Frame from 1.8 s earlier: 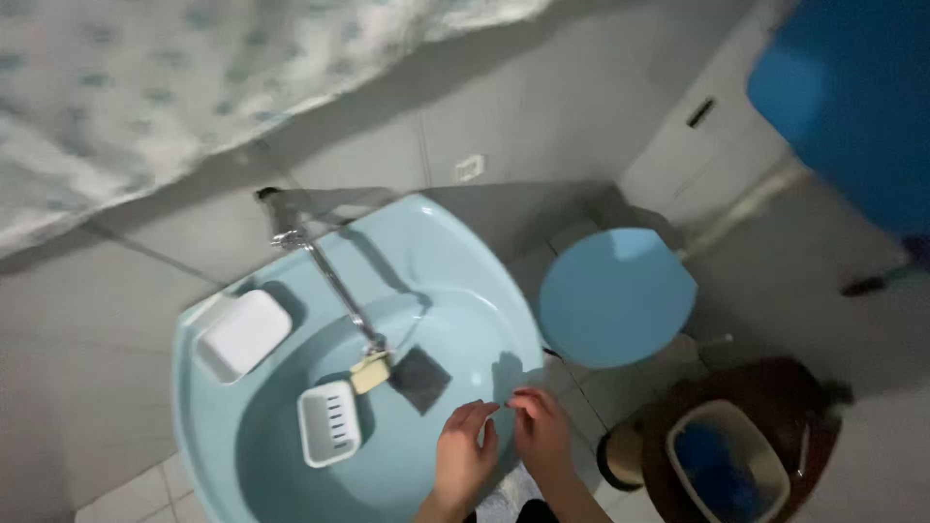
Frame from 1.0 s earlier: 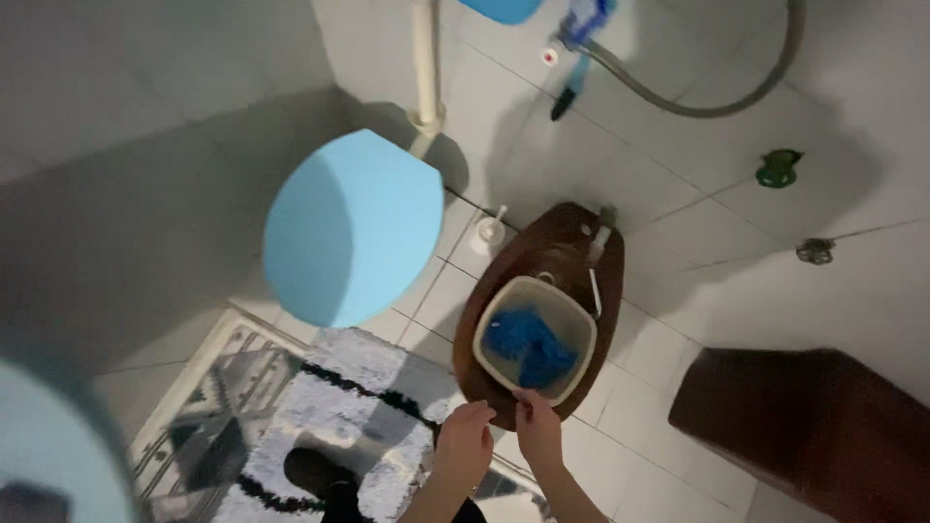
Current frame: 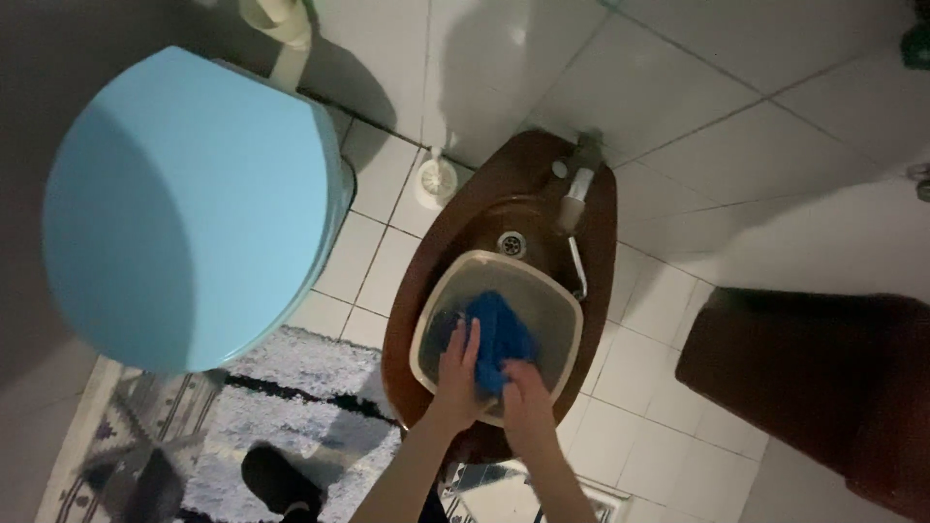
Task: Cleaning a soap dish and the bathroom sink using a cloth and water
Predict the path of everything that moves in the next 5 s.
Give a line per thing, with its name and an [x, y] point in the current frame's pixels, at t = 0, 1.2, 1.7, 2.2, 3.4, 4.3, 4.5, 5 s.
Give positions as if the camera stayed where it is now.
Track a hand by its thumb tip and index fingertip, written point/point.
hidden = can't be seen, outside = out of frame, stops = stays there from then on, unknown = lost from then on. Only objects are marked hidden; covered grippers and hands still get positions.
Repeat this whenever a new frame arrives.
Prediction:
blue cloth: [494, 338] [489, 397] [493, 391] [491, 390] [471, 352] [479, 373] [480, 377] [486, 383]
left hand: [509, 393]/[473, 322] [504, 466]/[528, 405] [454, 394]/[476, 331] [497, 355]/[487, 355] [464, 370]/[456, 333] [463, 367]/[471, 354] [460, 391]/[452, 394] [484, 409]/[466, 413]
right hand: [511, 387]/[502, 369] [488, 396]/[485, 371] [508, 358]/[494, 363] [480, 410]/[488, 375] [469, 393]/[471, 348] [451, 409]/[471, 383] [474, 390]/[483, 390] [500, 376]/[506, 383]

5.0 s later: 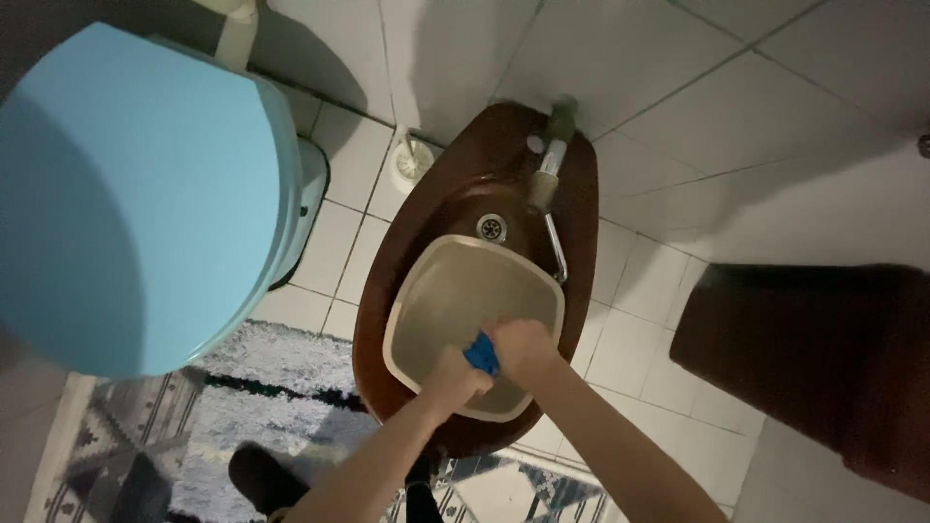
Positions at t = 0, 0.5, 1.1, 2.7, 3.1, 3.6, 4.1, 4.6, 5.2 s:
blue cloth: [482, 354] [475, 338] [521, 369] [45, 480] outside outside outside outside outside
left hand: [483, 382]/[464, 389] [482, 374]/[473, 358] [501, 364]/[495, 338] outside unknown
right hand: [495, 347]/[502, 354] [495, 326]/[485, 316] [543, 366]/[544, 310] [90, 471]/[94, 459] outside outside outside outside outside

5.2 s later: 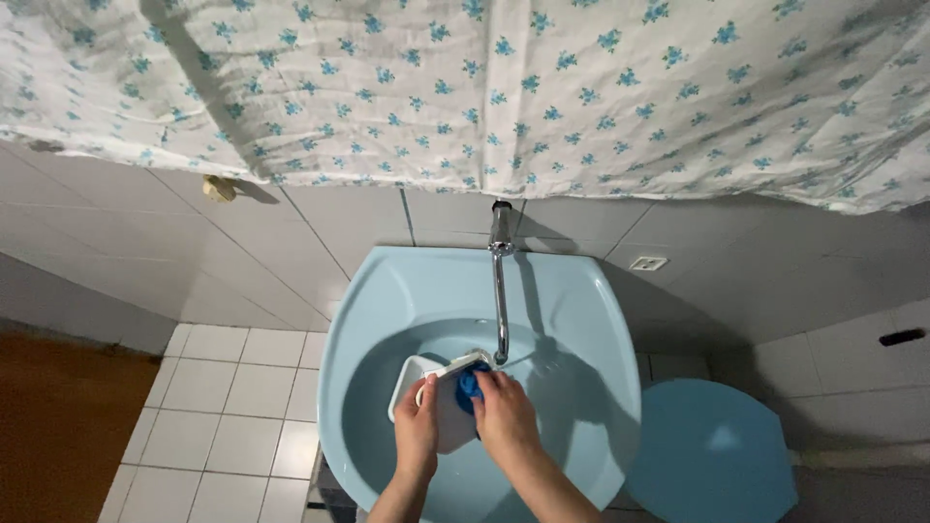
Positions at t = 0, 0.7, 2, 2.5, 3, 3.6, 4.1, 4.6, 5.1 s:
blue cloth: [469, 386] [444, 364] [490, 392] [519, 353] [456, 383] [430, 387] [422, 334] [401, 269] [416, 288]
white soap dish holder with mounting tab: [453, 402] [457, 417] [465, 387] [469, 399] [468, 377] [455, 374] [396, 398] [368, 360] [455, 368]
left hand: [430, 377]/[444, 382] [435, 412]/[437, 393] [436, 416]/[436, 374] [411, 395]/[437, 379] [417, 388]/[439, 406] [399, 390]/[434, 401] [369, 390]/[370, 425] [386, 418]/[375, 425] [446, 422]/[440, 409]
right hand: [476, 400]/[477, 377] [448, 399]/[438, 349] [489, 375]/[502, 354] [514, 381]/[527, 345] [452, 415]/[454, 368] [428, 428]/[427, 378] [430, 357]/[431, 318] [435, 290]/[407, 256] [498, 339]/[485, 346]

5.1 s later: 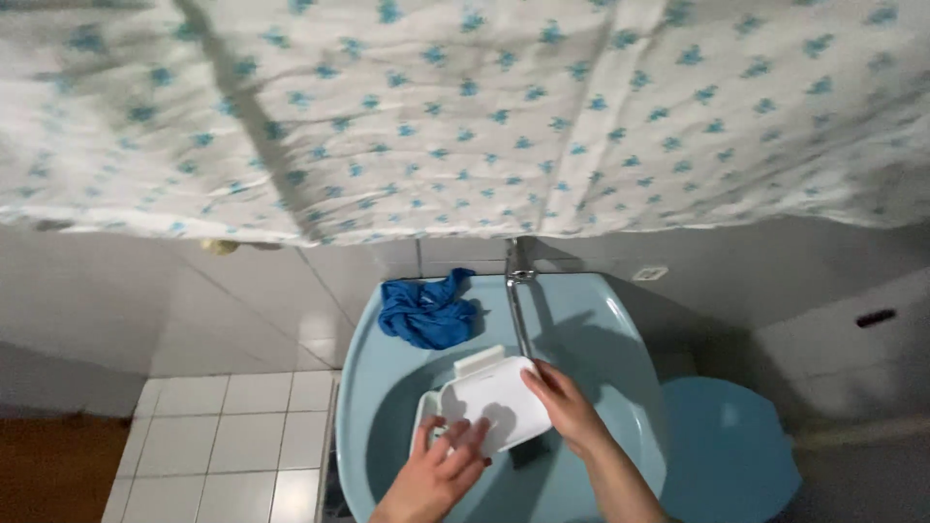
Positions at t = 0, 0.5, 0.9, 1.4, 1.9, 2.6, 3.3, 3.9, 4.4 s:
white soap dish holder with mounting tab: [496, 404] [654, 379] [681, 336] [644, 311] [645, 325] [644, 329] [654, 304] stops
left hand: [489, 460]/[482, 447] [629, 418]/[621, 376] [645, 371]/[626, 327] [614, 336]/[599, 300] [610, 344]/[600, 336] [619, 336]/[604, 332] [639, 374]/[640, 355] [482, 466]/[467, 451] [415, 449]/[407, 451]
right hand: [527, 367]/[511, 374] [676, 365]/[666, 366] [689, 327]/[678, 333] [660, 296]/[676, 312] [669, 305]/[684, 314] [674, 306]/[686, 306] [666, 335]/[677, 319] [550, 445]/[545, 452] [495, 447]/[500, 449]

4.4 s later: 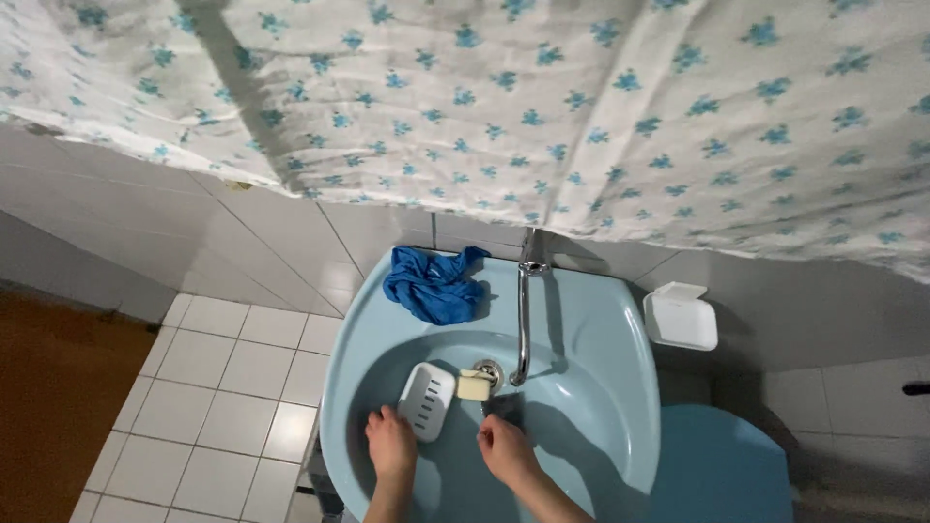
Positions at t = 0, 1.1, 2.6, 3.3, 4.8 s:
white slotted soap tray: [426, 401] [505, 394] [492, 392] [508, 389] [460, 437]
left hand: [401, 420]/[392, 420] [473, 405]/[472, 396] [465, 427]/[462, 405] [460, 419]/[457, 392] [457, 491]/[444, 433]
right hand: [479, 435]/[484, 438] [530, 389]/[531, 372] [519, 384]/[499, 385] [524, 389]/[525, 372] [478, 421]/[489, 398]

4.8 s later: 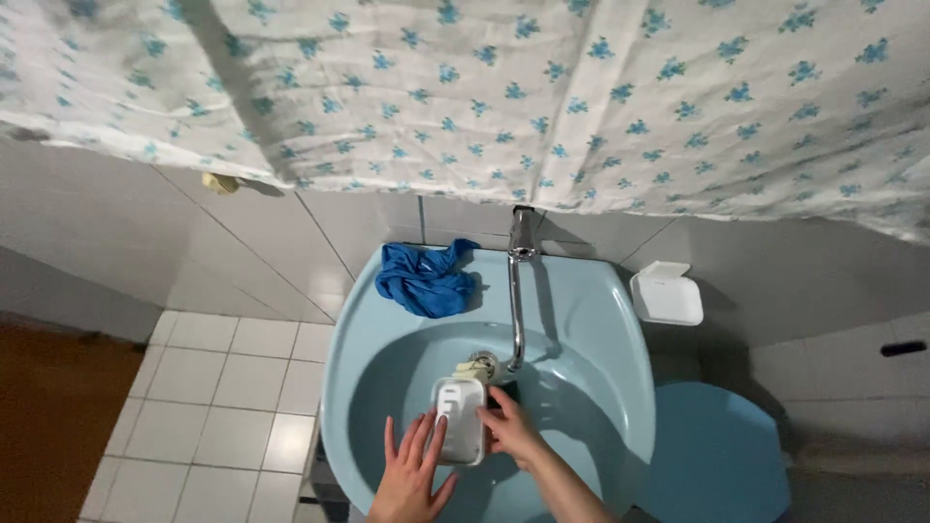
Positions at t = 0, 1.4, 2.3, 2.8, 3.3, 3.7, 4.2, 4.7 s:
blue cloth: [426, 278] [448, 357] [439, 407] [446, 424] [475, 408] [481, 404] [482, 394] [465, 431]
white slotted soap tray: [461, 420] [389, 395] [419, 410] [448, 400] [438, 408] [444, 421] [438, 415] [439, 395]
left hand: [460, 476]/[445, 420] [365, 385]/[378, 371] [397, 394]/[408, 381] [422, 393]/[430, 380] [439, 425]/[439, 395] [429, 439]/[445, 407] [418, 438]/[433, 412] [429, 427]/[422, 396]
right hand: [477, 409]/[487, 387] [439, 345]/[454, 318] [439, 439]/[427, 410] [441, 457]/[431, 426] [462, 412]/[470, 378] [470, 399]/[474, 379] [476, 402]/[478, 368] [461, 402]/[486, 385]

